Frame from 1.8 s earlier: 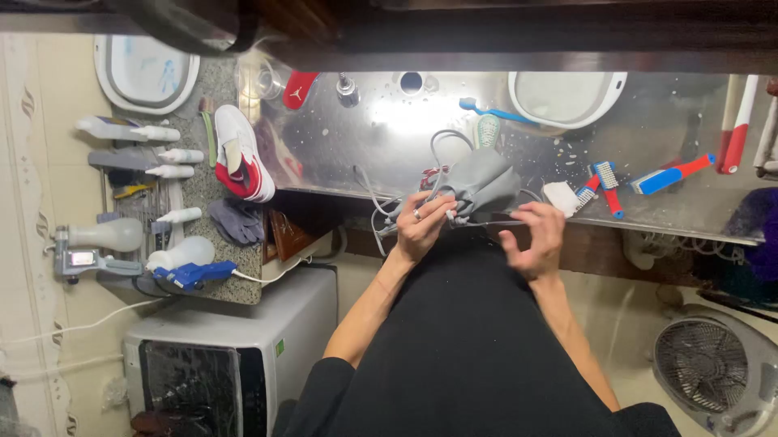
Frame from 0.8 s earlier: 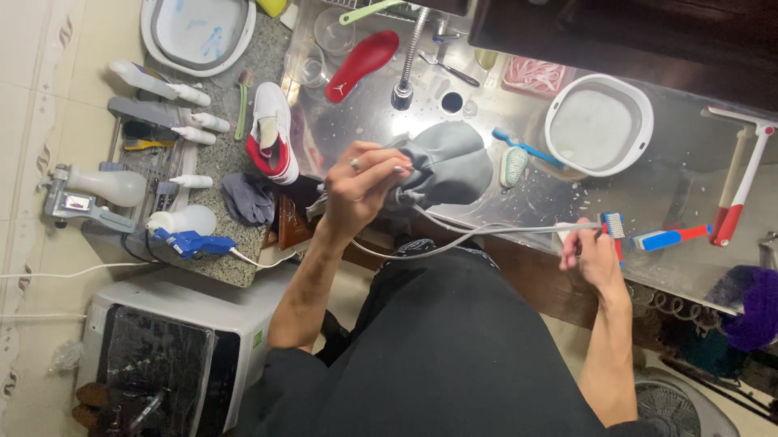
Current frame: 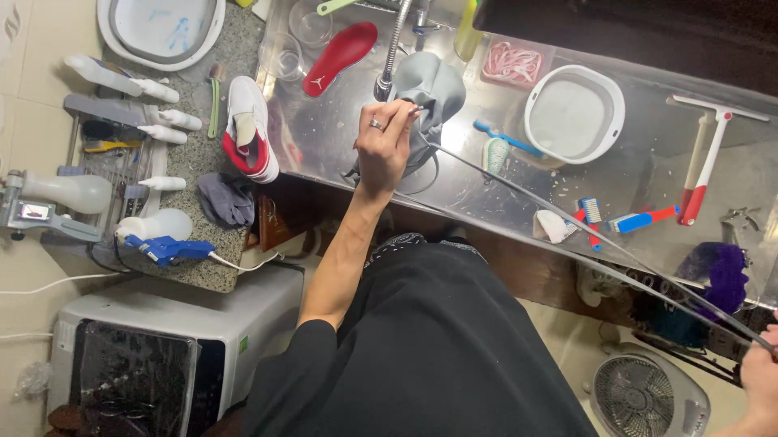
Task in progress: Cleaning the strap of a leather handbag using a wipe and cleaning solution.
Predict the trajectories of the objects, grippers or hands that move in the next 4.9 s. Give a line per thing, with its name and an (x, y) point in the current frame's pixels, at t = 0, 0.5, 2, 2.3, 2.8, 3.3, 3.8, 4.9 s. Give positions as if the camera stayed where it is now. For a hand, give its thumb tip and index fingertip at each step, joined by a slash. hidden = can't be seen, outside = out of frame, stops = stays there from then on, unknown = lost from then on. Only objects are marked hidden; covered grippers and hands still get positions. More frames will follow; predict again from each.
gray leather handbag with thin strap: (422, 103) (448, 133) (431, 143) (428, 137) (422, 134) (430, 142) (421, 140) (428, 138)
left hand: (415, 113)/(412, 103) (444, 115)/(447, 109) (418, 184)/(435, 178) (455, 225)/(462, 215) (476, 248)/(477, 239) (475, 244)/(483, 237) (444, 251)/(453, 247) (435, 247)/(448, 252)
right hand: (757, 338)/(756, 326) (717, 361)/(668, 379) (504, 265)/(495, 262) (493, 257)/(485, 254) (481, 266)/(475, 261) (479, 271)/(475, 257) (467, 226)/(457, 229) (461, 227)/(452, 230)

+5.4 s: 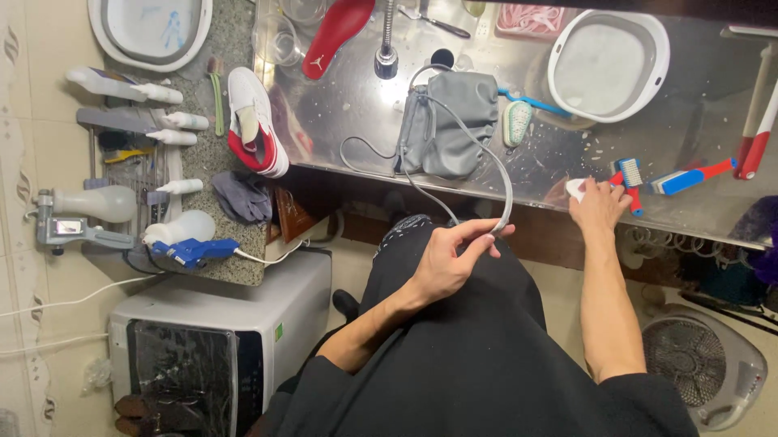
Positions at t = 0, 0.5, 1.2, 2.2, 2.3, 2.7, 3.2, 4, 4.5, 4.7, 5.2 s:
white wipe: (577, 189) (504, 224) (514, 214) (496, 236) (506, 225) (499, 239) (508, 223) (528, 210) (506, 227) (500, 232) (496, 227)
left hand: (490, 237)/(506, 220) (490, 233)/(502, 216) (486, 236)/(499, 230) (485, 241)/(500, 231) (484, 240)/(500, 232) (484, 241)/(500, 232) (479, 241)/(498, 233) (478, 244)/(500, 225) (481, 246)/(499, 232) (477, 246)/(499, 229) (470, 248)/(488, 246)
right hand: (573, 200)/(584, 188) (519, 232)/(510, 215) (501, 235)/(503, 214) (506, 232)/(497, 222) (502, 244)/(492, 229) (503, 243)/(488, 234) (508, 235)/(496, 223) (531, 221)/(533, 202) (500, 236)/(494, 229) (497, 242)/(487, 239) (496, 238)/(485, 225)

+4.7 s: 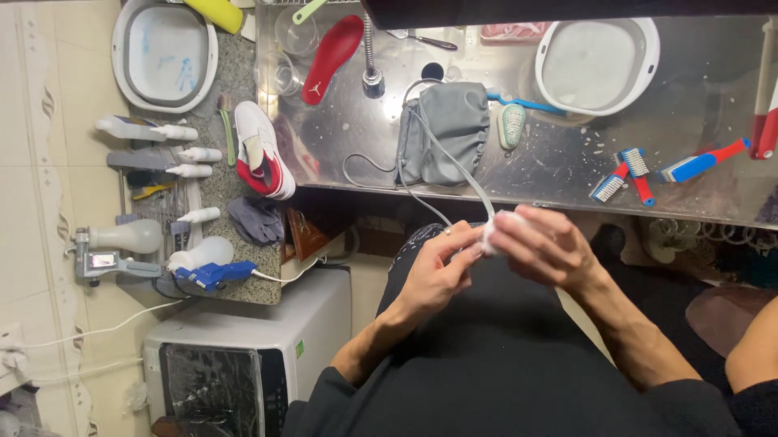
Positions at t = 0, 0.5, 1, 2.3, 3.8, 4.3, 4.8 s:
gray leather handbag with thin strap: (444, 134) (434, 136) (426, 136) (437, 143) (426, 135) (434, 141) (431, 140)
white wipe: (500, 232) (496, 226) (484, 224) (461, 228) (474, 217) (481, 226) (486, 213)
left hand: (481, 248)/(501, 230) (474, 251)/(492, 247) (470, 246)/(490, 242) (446, 243)/(467, 230) (454, 233)/(470, 231) (464, 237)/(479, 237) (463, 236)/(479, 241)
right hand: (501, 243)/(489, 240) (499, 239)/(486, 227) (494, 229)/(482, 212) (471, 244)/(454, 231) (485, 235)/(464, 215) (481, 245)/(464, 232) (494, 236)/(473, 218)

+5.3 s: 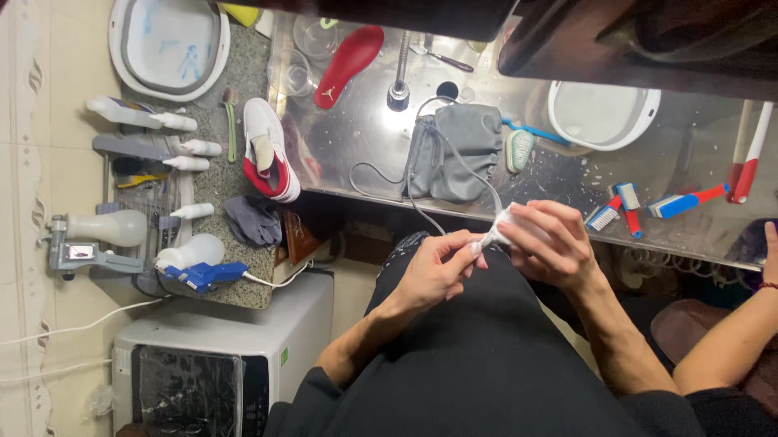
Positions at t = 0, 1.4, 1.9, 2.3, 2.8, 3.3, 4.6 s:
white wipe: (507, 227) (508, 233) (490, 249) (502, 232) (515, 233) (502, 228) (488, 232)
left hand: (477, 249)/(494, 249) (470, 246)/(480, 245) (471, 251)/(478, 253) (474, 248)/(482, 248) (474, 244)/(485, 247) stops
right hand: (513, 229)/(500, 218) (520, 236)/(512, 216) (497, 252)/(489, 243) (512, 236)/(514, 226) (544, 215)/(498, 224) (506, 248)/(520, 218) (487, 264)/(498, 244)

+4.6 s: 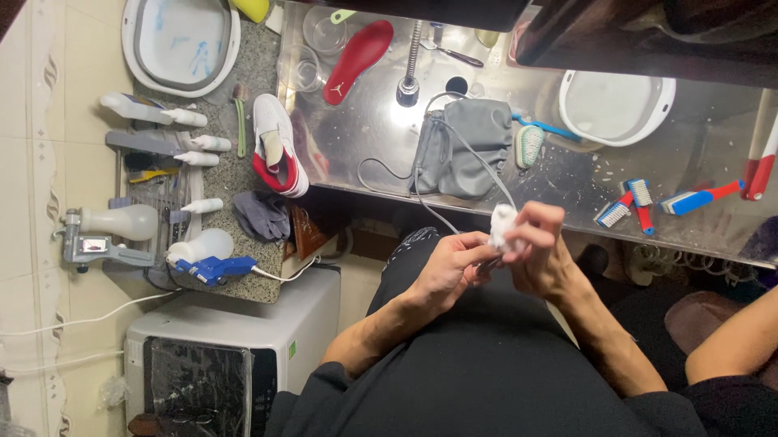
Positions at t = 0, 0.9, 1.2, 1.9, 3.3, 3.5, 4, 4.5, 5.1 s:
white wipe: (503, 227) (510, 236) (519, 266) (521, 252) (514, 277) (508, 281) (520, 254) (522, 253) (518, 261)
right hand: (501, 260)/(513, 239) (499, 278)/(523, 222) (514, 240)/(527, 243) (512, 257)/(513, 246) (508, 270)/(502, 268) (504, 275)/(500, 272) (511, 269)/(506, 261) (514, 259)/(513, 251) (510, 269)/(501, 265)

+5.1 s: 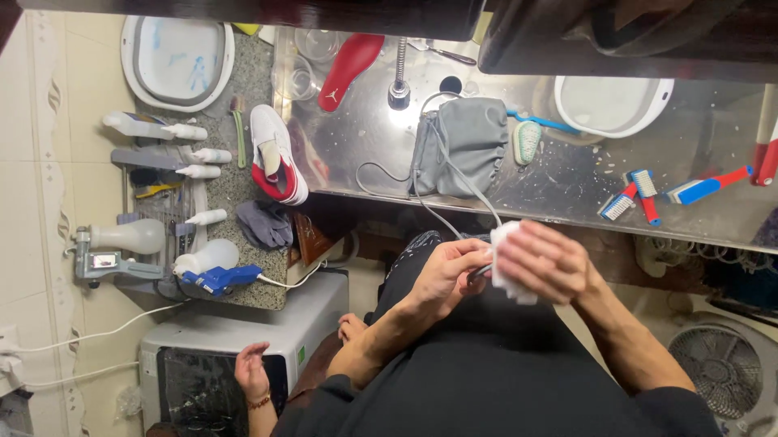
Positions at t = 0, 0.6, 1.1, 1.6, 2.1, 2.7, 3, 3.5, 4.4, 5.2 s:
gray leather handbag with thin strap: (459, 147) (473, 146) (496, 145) (535, 148) (543, 145) (553, 160) (568, 162) (615, 141) (672, 144) outside
white wipe: (511, 261) (548, 247) (574, 247) (623, 253) (642, 242) (637, 238) (667, 247) (769, 223) outside outside
left hand: (486, 252)/(490, 257) (508, 246)/(510, 246) (535, 246)/(534, 245) (587, 251)/(587, 248) (605, 240)/(603, 237) (614, 240)/(611, 242) (633, 248)/(628, 250) (743, 226)/(740, 228) outside outside
right hand: (503, 270)/(493, 266) (518, 256)/(526, 233) (544, 256)/(549, 236) (590, 253)/(590, 239) (613, 247)/(611, 229) (613, 243)/(611, 227) (638, 249)/(640, 233) (738, 228)/(728, 220) (770, 262)/(764, 258) outside

